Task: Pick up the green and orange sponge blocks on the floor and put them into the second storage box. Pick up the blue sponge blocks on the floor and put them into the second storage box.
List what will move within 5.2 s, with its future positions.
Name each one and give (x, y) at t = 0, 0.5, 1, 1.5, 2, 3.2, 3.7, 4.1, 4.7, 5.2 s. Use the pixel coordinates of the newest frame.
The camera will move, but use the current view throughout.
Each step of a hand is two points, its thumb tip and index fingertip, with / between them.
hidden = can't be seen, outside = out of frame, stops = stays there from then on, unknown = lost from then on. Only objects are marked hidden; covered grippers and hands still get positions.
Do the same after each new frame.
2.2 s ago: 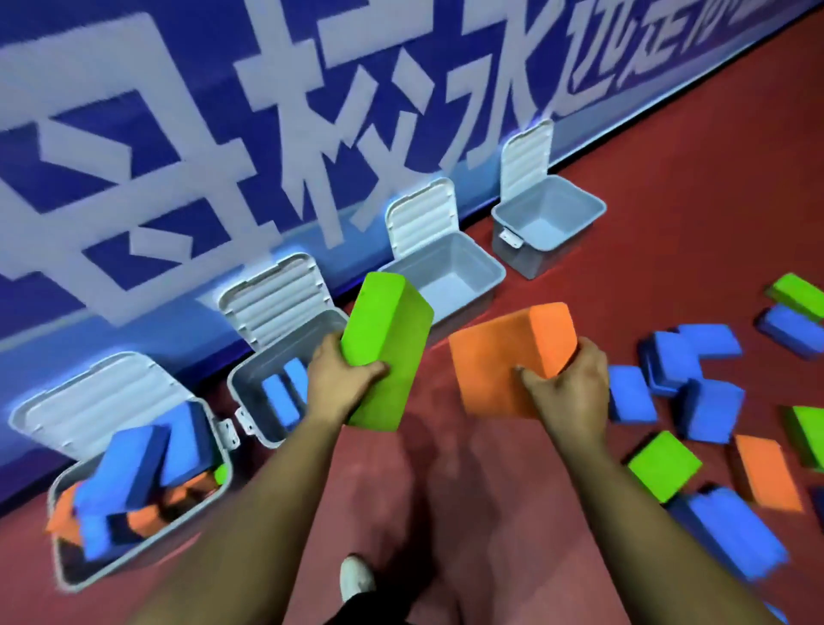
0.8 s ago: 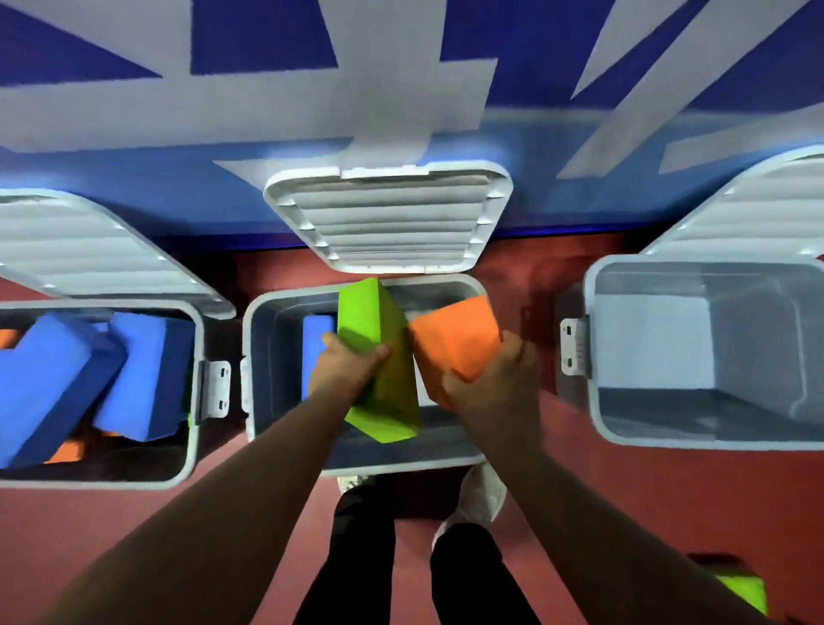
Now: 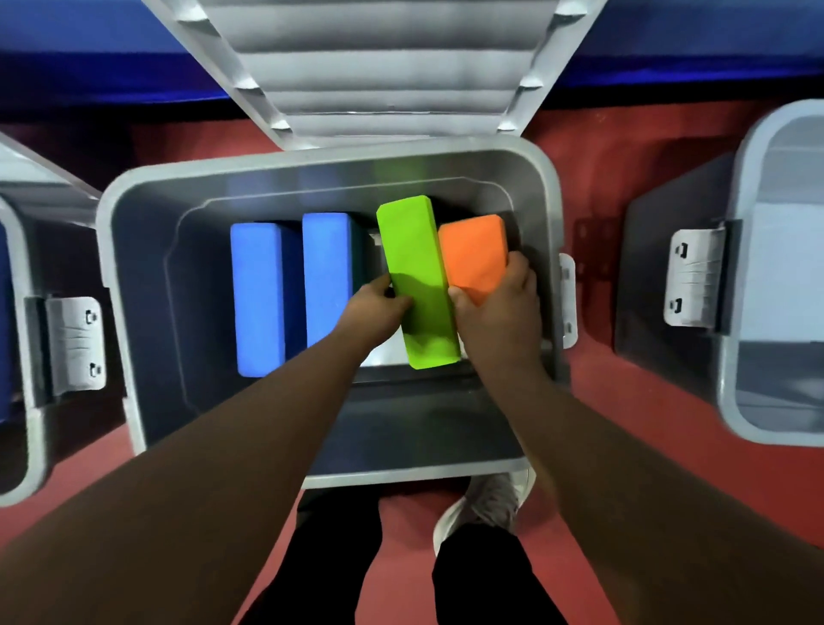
green sponge block: (418, 281) (419, 298) stops
left hand: (404, 300)/(409, 285) (313, 122)/(301, 158) unknown
right hand: (455, 289)/(513, 256) (727, 166)/(769, 153) unknown

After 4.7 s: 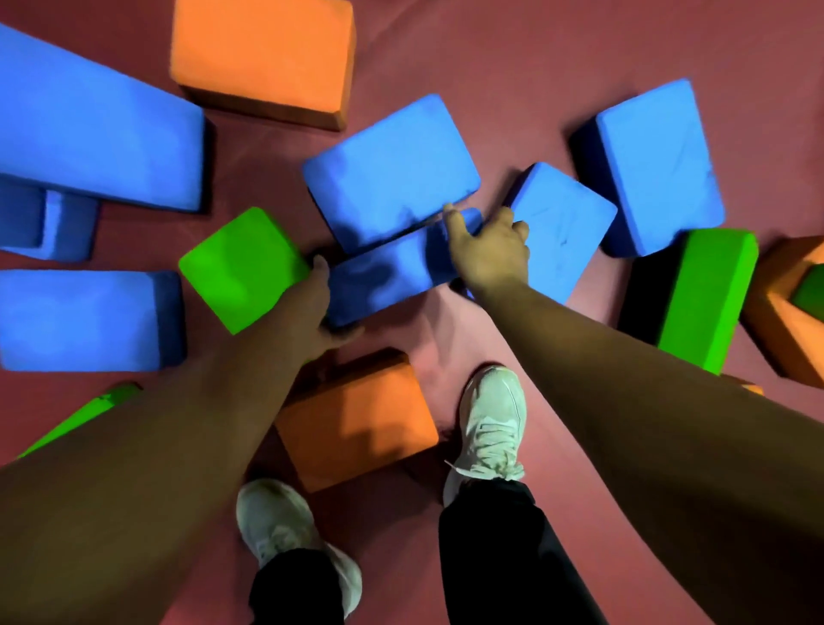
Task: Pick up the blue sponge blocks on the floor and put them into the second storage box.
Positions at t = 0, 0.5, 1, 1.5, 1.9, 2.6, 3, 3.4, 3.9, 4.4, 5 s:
blue sponge block: (397, 269) (455, 219) (442, 170) (399, 159) hidden hidden hidden hidden hidden hidden outside
blue sponge block: (556, 232) (556, 232) (545, 245) (547, 244) hidden hidden hidden hidden hidden hidden outside
left hand: (330, 254)/(344, 270) (396, 229)/(385, 228) (462, 205)/(393, 199) (415, 192)/(323, 164) unknown
right hand: (449, 208)/(491, 221) (547, 227)/(553, 244) (520, 259)/(537, 295) (552, 265)/(606, 286) unknown

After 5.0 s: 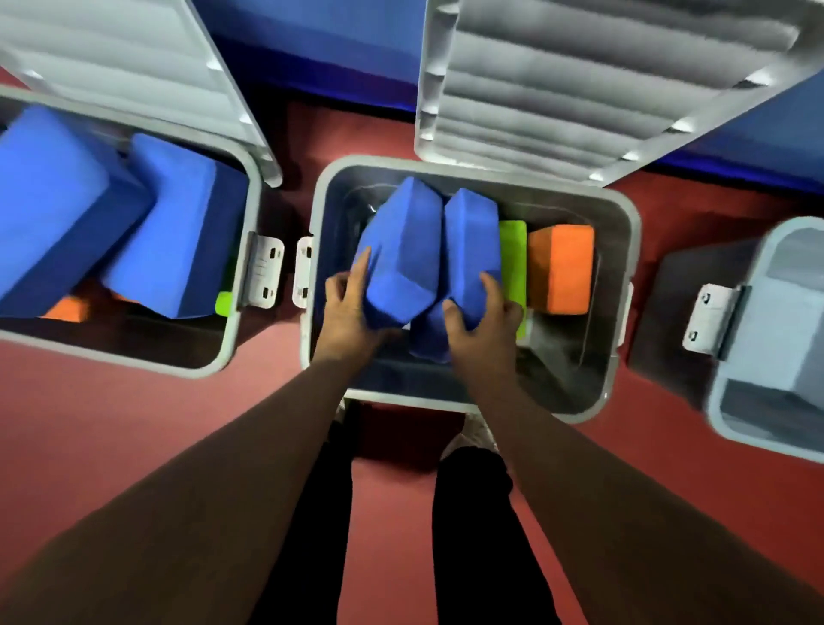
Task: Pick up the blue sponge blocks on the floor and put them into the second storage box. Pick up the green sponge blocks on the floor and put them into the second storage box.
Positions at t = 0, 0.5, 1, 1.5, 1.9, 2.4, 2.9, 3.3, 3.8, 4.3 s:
blue sponge block: (400, 253) (361, 307) (378, 314) stops
blue sponge block: (469, 264) (410, 303) (433, 310) stops
left hand: (405, 331)/(365, 248) (382, 351)/(351, 319) (368, 220)/(341, 188) unknown
right hand: (442, 305)/(481, 276) (417, 341)/(429, 313) (695, 250)/(679, 286) unknown

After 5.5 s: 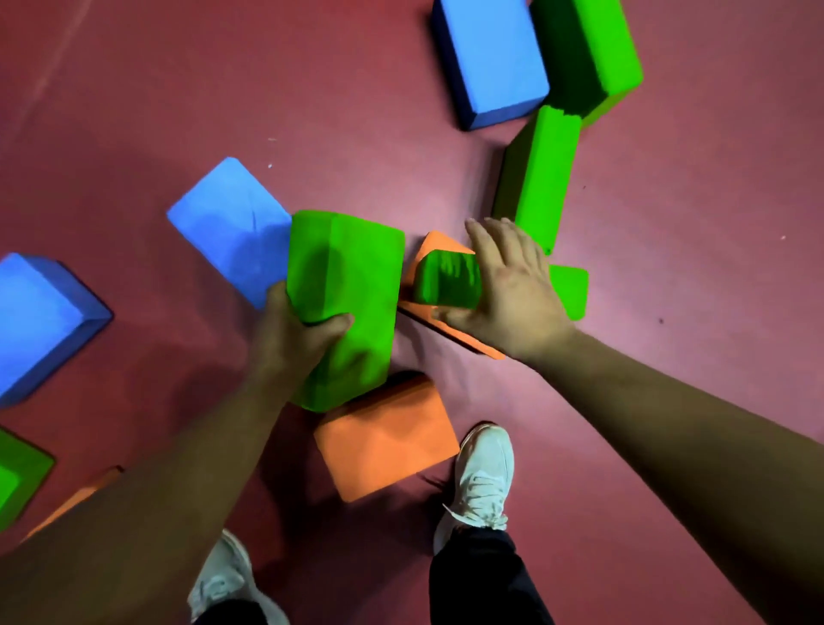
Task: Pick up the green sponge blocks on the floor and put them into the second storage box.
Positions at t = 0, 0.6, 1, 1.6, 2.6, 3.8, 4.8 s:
green sponge block: (345, 307) (253, 332) hidden hidden hidden outside outside
green sponge block: (502, 285) (455, 301) hidden hidden hidden hidden outside
left hand: (355, 313)/(311, 295) (269, 348)/(218, 312) unknown
right hand: (436, 310)/(472, 231) (451, 324)/(505, 269) unknown

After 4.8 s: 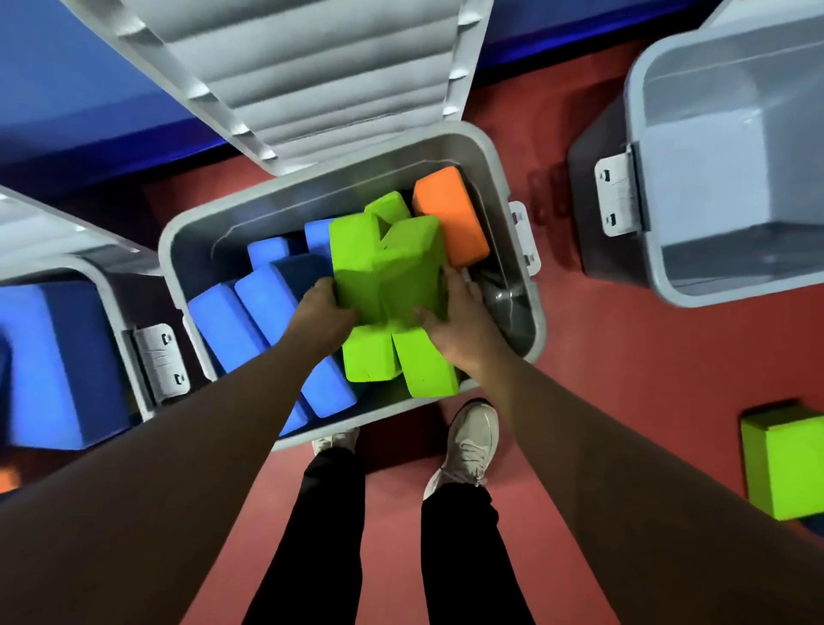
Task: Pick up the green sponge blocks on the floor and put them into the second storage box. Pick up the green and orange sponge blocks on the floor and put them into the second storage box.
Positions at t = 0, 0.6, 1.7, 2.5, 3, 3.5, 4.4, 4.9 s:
green sponge block: (362, 296) (376, 353) stops

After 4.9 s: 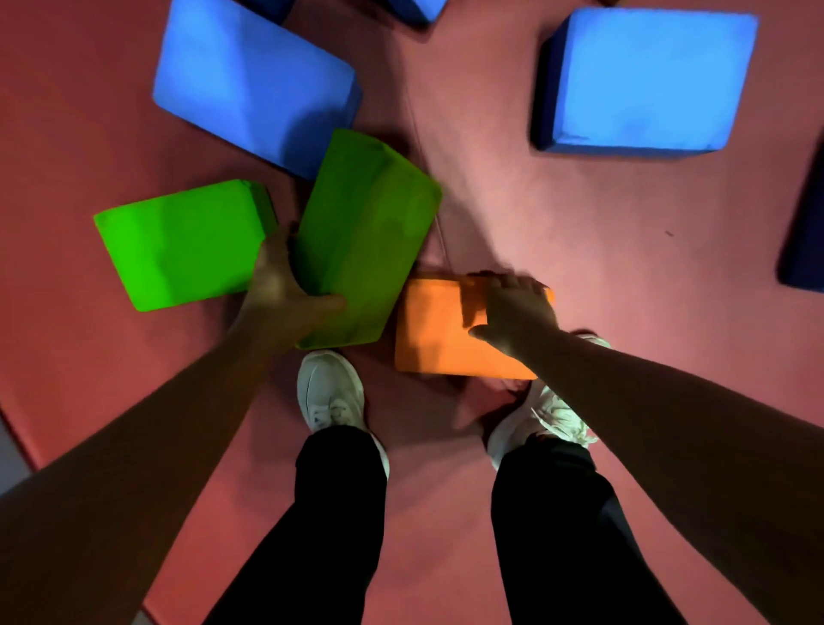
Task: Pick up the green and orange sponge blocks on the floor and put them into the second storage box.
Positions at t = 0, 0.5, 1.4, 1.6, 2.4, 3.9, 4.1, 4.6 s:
green sponge block: (362, 241) (316, 236) hidden hidden hidden outside outside outside
orange sponge block: (469, 327) (473, 309) hidden hidden hidden outside outside outside
left hand: (345, 296)/(295, 227) (300, 311)/(236, 238) unknown
right hand: (472, 331)/(488, 277) (463, 324)/(526, 283) unknown

